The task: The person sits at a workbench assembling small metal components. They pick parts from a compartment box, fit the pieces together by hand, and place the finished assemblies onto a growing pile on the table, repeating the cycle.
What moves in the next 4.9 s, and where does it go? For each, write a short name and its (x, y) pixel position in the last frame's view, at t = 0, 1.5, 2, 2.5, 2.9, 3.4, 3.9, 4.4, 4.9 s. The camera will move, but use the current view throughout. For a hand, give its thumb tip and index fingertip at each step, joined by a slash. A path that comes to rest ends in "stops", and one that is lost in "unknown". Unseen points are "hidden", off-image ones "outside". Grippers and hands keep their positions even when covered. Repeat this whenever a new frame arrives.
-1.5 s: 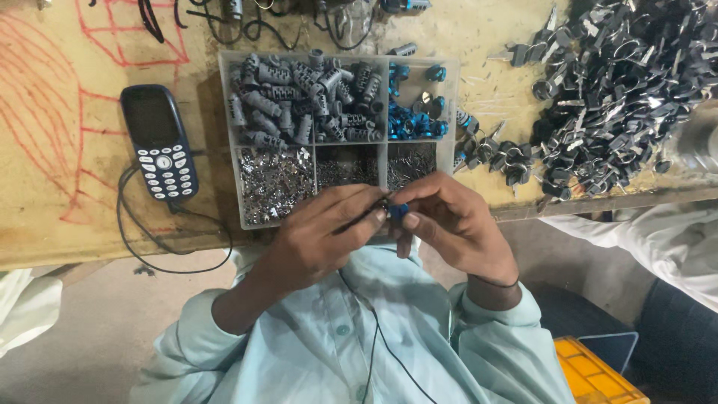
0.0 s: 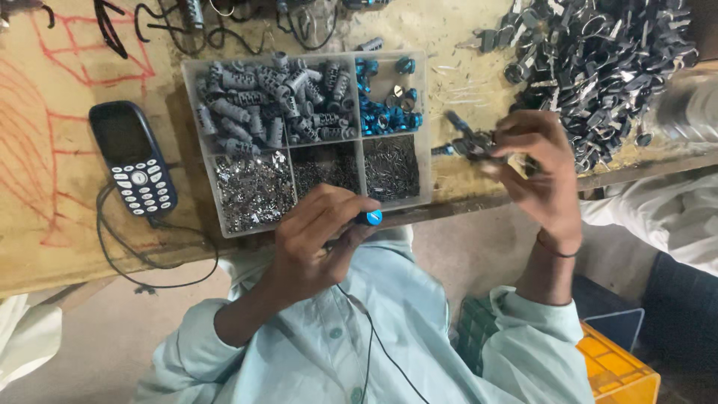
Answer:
grey lock cylinder with blue cap: (369, 218) (383, 244) (406, 232) (493, 104) stops
black-headed keys on a ring: (485, 148) (456, 206) (434, 227) hidden hidden hidden hidden hidden hidden
small silver metal plate: hidden hidden hidden hidden (267, 204) (246, 208) (255, 201) stops
left hand: (371, 223)/(373, 203) (371, 257)/(381, 245) (404, 253)/(395, 204) (271, 192)/(272, 180) (280, 204)/(271, 198) (264, 203)/(254, 194) (263, 204)/(251, 197) (259, 202)/(251, 188) (254, 204)/(246, 193)
right hand: (483, 165)/(494, 146) (437, 268)/(376, 206) (447, 228)/(446, 176) (523, 148)/(526, 122) (355, 204)/(341, 183) (326, 192)/(335, 178) (321, 196)/(327, 182) (330, 182)/(331, 170) (338, 190)/(336, 192)

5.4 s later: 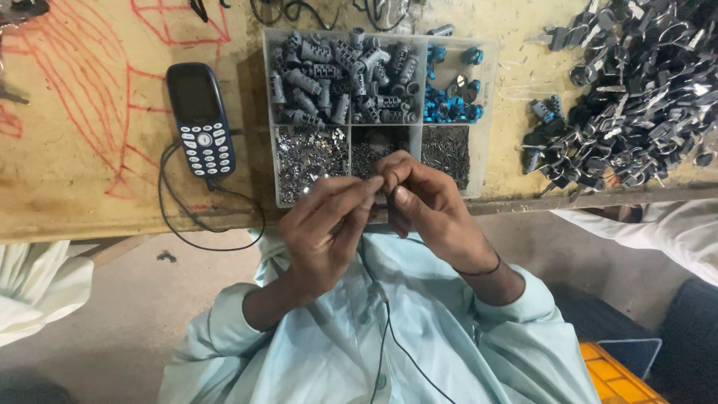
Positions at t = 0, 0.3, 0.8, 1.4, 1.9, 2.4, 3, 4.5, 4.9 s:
small silver metal plate: (379, 184) (393, 191) (397, 206) (389, 201) (392, 197) (407, 196) (413, 212) (395, 224) (388, 223)
left hand: (368, 199)/(372, 183) (377, 206)/(387, 189) (385, 214)/(385, 202) (382, 207)/(379, 192) (388, 201)/(389, 191) (399, 201)/(398, 191) (403, 214)/(407, 204) (388, 230)/(395, 221) (381, 230)/(385, 218)
right hand: (396, 192)/(385, 195) (396, 194)/(386, 196) (404, 205)/(398, 201) (397, 196)/(400, 183) (441, 174)/(448, 163) (438, 189)/(444, 177) (418, 218)/(426, 202) (406, 231)/(408, 226) (402, 212)/(400, 194)

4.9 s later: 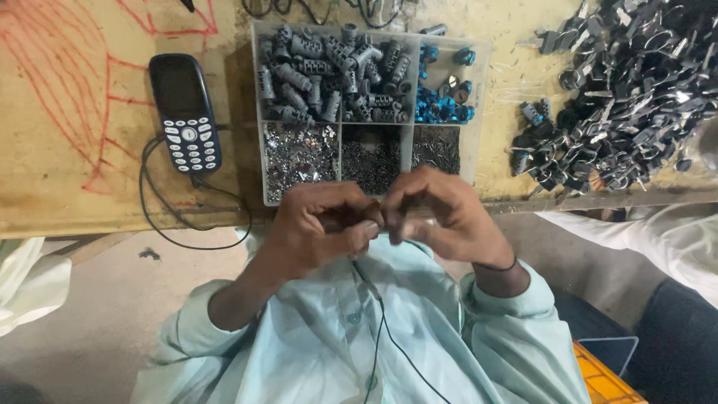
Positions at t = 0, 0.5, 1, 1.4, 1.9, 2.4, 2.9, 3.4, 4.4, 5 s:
grey slotted lock cylinder: hidden (385, 113) (394, 193) (379, 199) (386, 209) (386, 200) (384, 186) (383, 186) (391, 234) (380, 213)
blue metal lock cap: hidden hidden hidden hidden hidden hidden (443, 89) (415, 156) (395, 238) (385, 211)
small silver metal plate: (378, 223) (371, 199) (376, 197) hidden hidden hidden hidden hidden hidden hidden
left hand: (370, 230)/(375, 219) (361, 203)/(366, 200) (371, 204)/(368, 203) (374, 205)/(367, 203) (389, 214)/(392, 200) (389, 208)/(391, 195) (377, 194)/(381, 185) (374, 197)/(381, 187) (406, 241)/(427, 219) (401, 212)/(412, 194)
right hand: (392, 213)/(391, 194) (368, 121)/(377, 103) (396, 192)/(382, 172) (407, 205)/(386, 189) (432, 140)/(430, 129) (477, 65)/(484, 65) (450, 85)/(444, 68) (423, 150)/(412, 136) (411, 240)/(405, 190) (624, 159)/(624, 148)

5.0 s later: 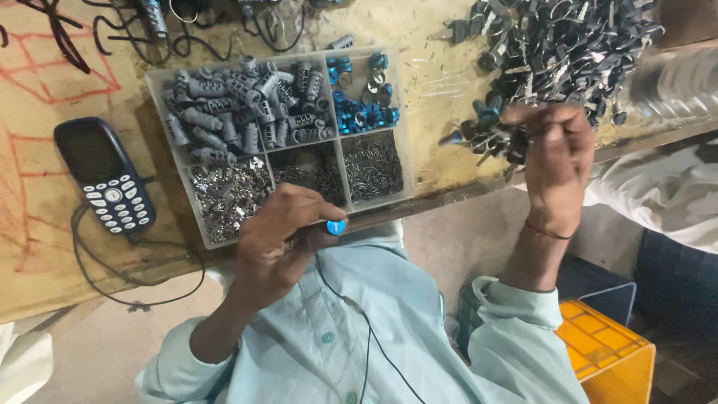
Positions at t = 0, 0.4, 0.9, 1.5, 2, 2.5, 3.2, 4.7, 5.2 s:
grey slotted lock cylinder: (331, 229) (359, 237) (374, 236) (474, 92) stops
blue metal lock cap: (335, 227) (365, 236) (379, 234) (468, 98) stops
black-headed keys on a ring: (516, 140) (438, 181) (405, 210) (454, 110) stops
small silver metal plate: hidden hidden hidden hidden (244, 214) (263, 205) (314, 206) (324, 222) (318, 217)
left hand: (335, 231)/(337, 212) (355, 245)/(358, 222) (363, 261)/(364, 230) (253, 217)/(242, 212) (243, 221)/(237, 215) (255, 214)/(254, 201) (301, 216)/(299, 203) (311, 230)/(318, 219) (312, 223)/(314, 215)
right hand: (535, 135)/(534, 125) (402, 235)/(402, 217) (392, 246)/(357, 197) (331, 191)/(327, 180) (314, 196)/(312, 183) (304, 201)/(309, 188) (323, 202)/(320, 207) (372, 183)/(377, 173) (327, 210)/(335, 197)

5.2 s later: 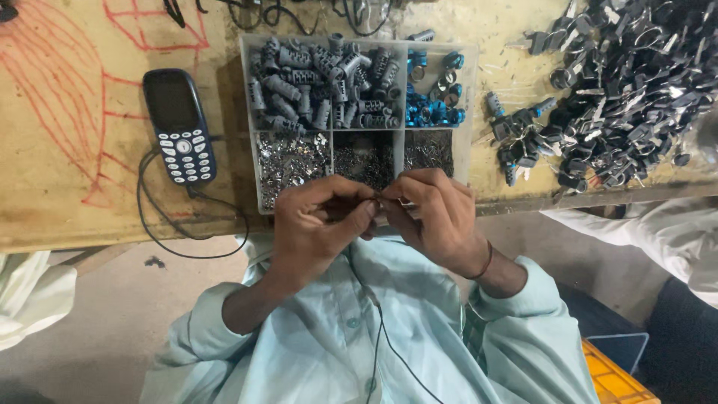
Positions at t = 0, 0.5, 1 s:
right hand: (385, 196)/(400, 185) (389, 200)/(401, 190) (386, 207)/(387, 201)

